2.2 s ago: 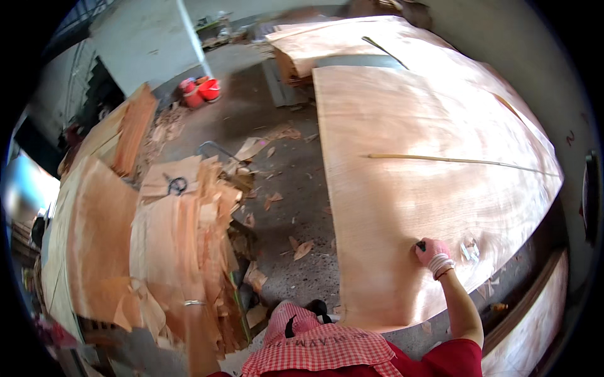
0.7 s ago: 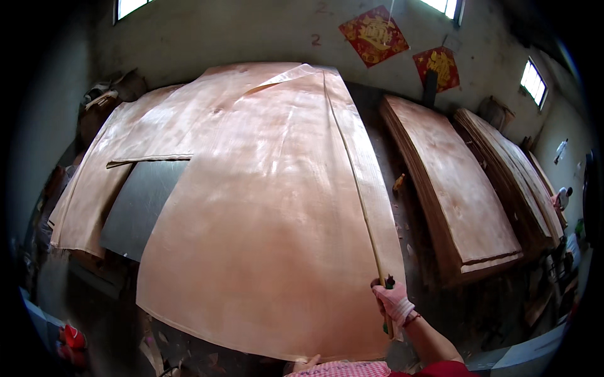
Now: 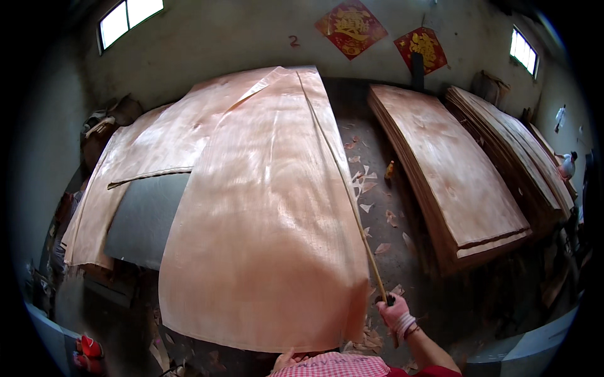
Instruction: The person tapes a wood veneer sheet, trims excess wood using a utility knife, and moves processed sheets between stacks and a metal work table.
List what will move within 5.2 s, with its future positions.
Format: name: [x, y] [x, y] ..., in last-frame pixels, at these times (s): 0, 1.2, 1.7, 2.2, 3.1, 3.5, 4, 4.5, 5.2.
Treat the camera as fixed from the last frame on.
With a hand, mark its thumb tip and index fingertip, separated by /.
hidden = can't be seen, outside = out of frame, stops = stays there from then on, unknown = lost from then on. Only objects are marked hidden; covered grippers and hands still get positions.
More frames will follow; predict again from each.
large thin veneer sheet: [269, 193] [259, 203] [251, 200] [244, 200] [254, 197] [266, 212] [218, 226] [221, 221] [323, 208]
long bamboo stick: [347, 188] [371, 217] [331, 209] [273, 190] [280, 200] [314, 300] [287, 227] [273, 216] [295, 268]
red and green utility knife: [390, 303] hidden [420, 376] [304, 299] [334, 341] [341, 350] [337, 352] [312, 337] [320, 340]
left hand: [279, 346]/[286, 341] [155, 315]/[160, 310] [158, 313]/[159, 308] [164, 315]/[161, 310] [232, 289]/[236, 280] [281, 291]/[289, 283] [91, 255]/[97, 238] [102, 252]/[104, 237] [420, 294]/[420, 288]
right hand: [379, 303]/[379, 305] outside [407, 376]/outside [291, 276]/[296, 287] [322, 337]/[327, 340] [326, 348]/[330, 346] [324, 337]/[327, 343] [301, 336]/[304, 341] [301, 347]/[300, 339]

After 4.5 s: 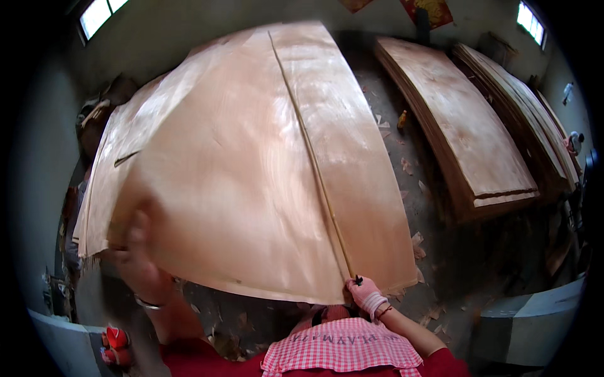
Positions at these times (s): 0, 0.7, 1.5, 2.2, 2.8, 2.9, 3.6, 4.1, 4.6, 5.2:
large thin veneer sheet: [274, 165] [360, 151] [351, 159] [501, 156] [487, 130] [491, 128] [518, 133] [510, 128] [495, 132] [484, 144]
long bamboo stick: [313, 160] [343, 211] [378, 276] [501, 272] [539, 222] [541, 217] [554, 195] hidden hidden hidden
red and green utility knife: [359, 282] [368, 284] [379, 286] [515, 243] [542, 200] [544, 196] [553, 182] [547, 171] [531, 189] [531, 197]
left hand: [142, 220]/[142, 201] [457, 232]/[456, 226] [287, 253]/[292, 248] [415, 284]/[406, 288] [425, 220]/[436, 229] [426, 213]/[438, 212] [462, 168]/[463, 168] [474, 178]/[472, 178] [461, 175]/[460, 176] [461, 208]/[457, 207]
right hand: [348, 282]/[350, 287] [342, 295]/[339, 288] [368, 284]/[378, 272] [514, 223]/[519, 222] [541, 189]/[543, 189] [542, 185]/[544, 187] [550, 172]/[551, 177] [544, 169]/[544, 173] [529, 188]/[530, 189] [529, 197]/[530, 197]

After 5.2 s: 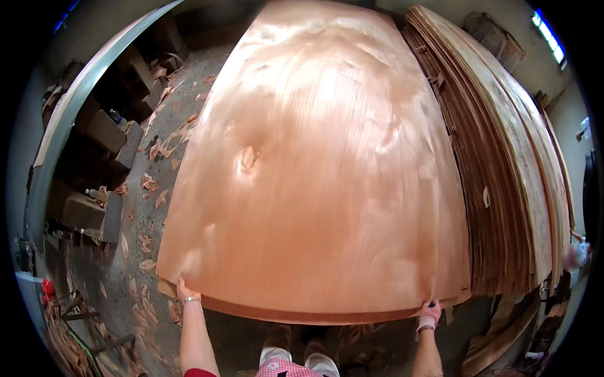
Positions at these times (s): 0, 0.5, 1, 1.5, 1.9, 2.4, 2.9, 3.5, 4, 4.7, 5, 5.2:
large thin veneer sheet: [316, 160] [309, 167] [302, 185] [329, 212] [345, 196] [349, 203] [345, 186] [346, 184] [409, 176] stops
long bamboo stick: hidden hidden hidden hidden hidden [465, 305] [459, 297] [525, 251] stops
red and green utility knife: [432, 303] [431, 282] [438, 286] [433, 290] [430, 292] [471, 316] [459, 319] [426, 280] [431, 323] [423, 370] [443, 364] [455, 361]
left hand: [180, 276]/[184, 271] [185, 271]/[187, 268] [193, 273]/[195, 277] [178, 274]/[180, 277] [220, 278]/[196, 270] [212, 271]/[188, 263] [207, 277]/[187, 262] [198, 269]/[181, 263] [339, 280]/[338, 263] [452, 318]/[454, 316] [448, 318]/[447, 316] [442, 311]/[441, 308]
right hand: [428, 301]/[430, 302] [425, 280]/[427, 281] [433, 285]/[433, 287] [427, 287]/[430, 290] [427, 287]/[427, 289] [471, 307]/[466, 314] [456, 312]/[453, 312] [425, 281]/[427, 279] [432, 318]/[427, 320] [426, 368]/[419, 374] [446, 362]/[440, 366] [460, 350]/[452, 354]

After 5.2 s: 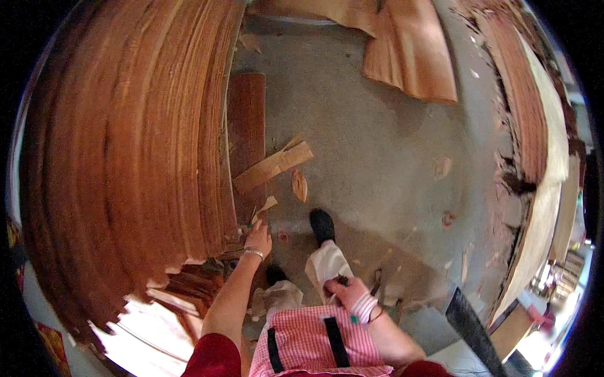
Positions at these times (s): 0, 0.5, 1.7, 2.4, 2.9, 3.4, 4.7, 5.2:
large thin veneer sheet: [146, 339] [146, 339] [146, 339] [146, 343] [147, 354] [152, 359] outside outside
long bamboo stick: [106, 357] [106, 357] [106, 357] [106, 357] [106, 357] [106, 357] [122, 360] outside
red and green utility knife: [347, 297] [350, 258] [343, 298] [217, 350] [217, 290] [205, 296] [220, 322] [194, 363]
narrow veneer strip: [274, 166] [281, 158] [294, 313] [168, 340] [211, 325] [204, 330] hidden hidden
left hand: [269, 233]/[267, 224] [272, 170]/[272, 166] [244, 325]/[245, 321] [200, 313]/[203, 310] [193, 334]/[191, 329] [189, 343]/[186, 341] outside outside
right hand: [332, 280]/[335, 283] [337, 248]/[335, 259] [333, 309]/[334, 295] [209, 346]/[206, 338] [217, 301]/[221, 288] [204, 303]/[208, 291] [200, 320]/[196, 321] [176, 365]/[180, 360]

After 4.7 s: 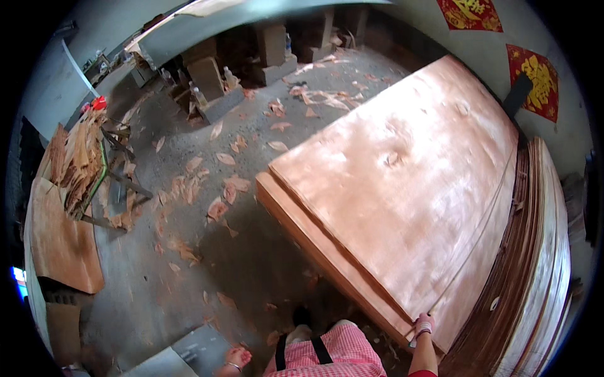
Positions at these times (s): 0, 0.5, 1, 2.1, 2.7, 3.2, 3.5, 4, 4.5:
long bamboo stick: [478, 240] [462, 165] [353, 14] outside outside outside outside outside [250, 12]
red and green utility knife: [415, 337] [405, 262] [335, 107] [270, 8] [255, 3] outside [213, 9] [254, 4] [230, 75]
large veneer sheet with dark knot: hidden outside outside outside outside outside outside [229, 5] [204, 19]
left hand: [244, 349]/[243, 348] [194, 272]/[197, 273] [159, 182]/[160, 182] [180, 29]/[177, 27] [180, 12]/[180, 12] [179, 4]/[179, 5] [202, 15]/[203, 12] [178, 27]/[184, 29] [140, 62]/[141, 60]
right hand: [424, 325]/[426, 321] [416, 237]/[413, 245] [340, 85]/[339, 94] [270, 3]/[271, 5] outside outside [215, 2]/[215, 7] [250, 6]/[252, 7] [221, 77]/[226, 80]

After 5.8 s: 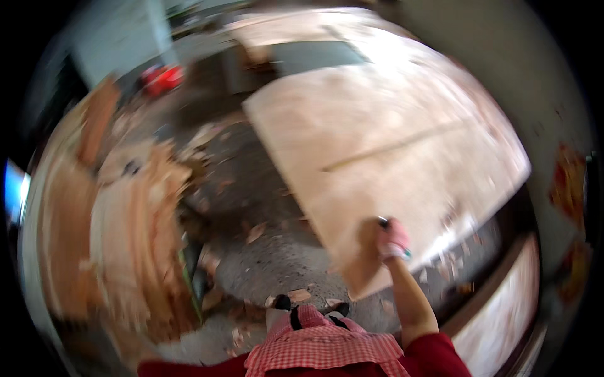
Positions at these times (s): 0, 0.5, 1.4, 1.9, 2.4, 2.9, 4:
red and green utility knife: [385, 224] [403, 276] [527, 219] [537, 229] [549, 214] [550, 160] [504, 148]
small veneer patch piece: hidden [195, 89] [521, 205] [529, 217] [539, 203] [542, 155] [494, 143]
left hand: [114, 234]/[107, 237] [202, 105]/[197, 103] [524, 194]/[523, 196] [549, 208]/[550, 208] [496, 172]/[493, 159] [500, 184]/[497, 168] [487, 144]/[487, 140]
right hand: [384, 226]/[387, 226] [403, 277]/[402, 272] [527, 221]/[519, 208] [534, 228]/[534, 229] [547, 213]/[547, 214] [550, 160]/[550, 158] [502, 151]/[500, 150]

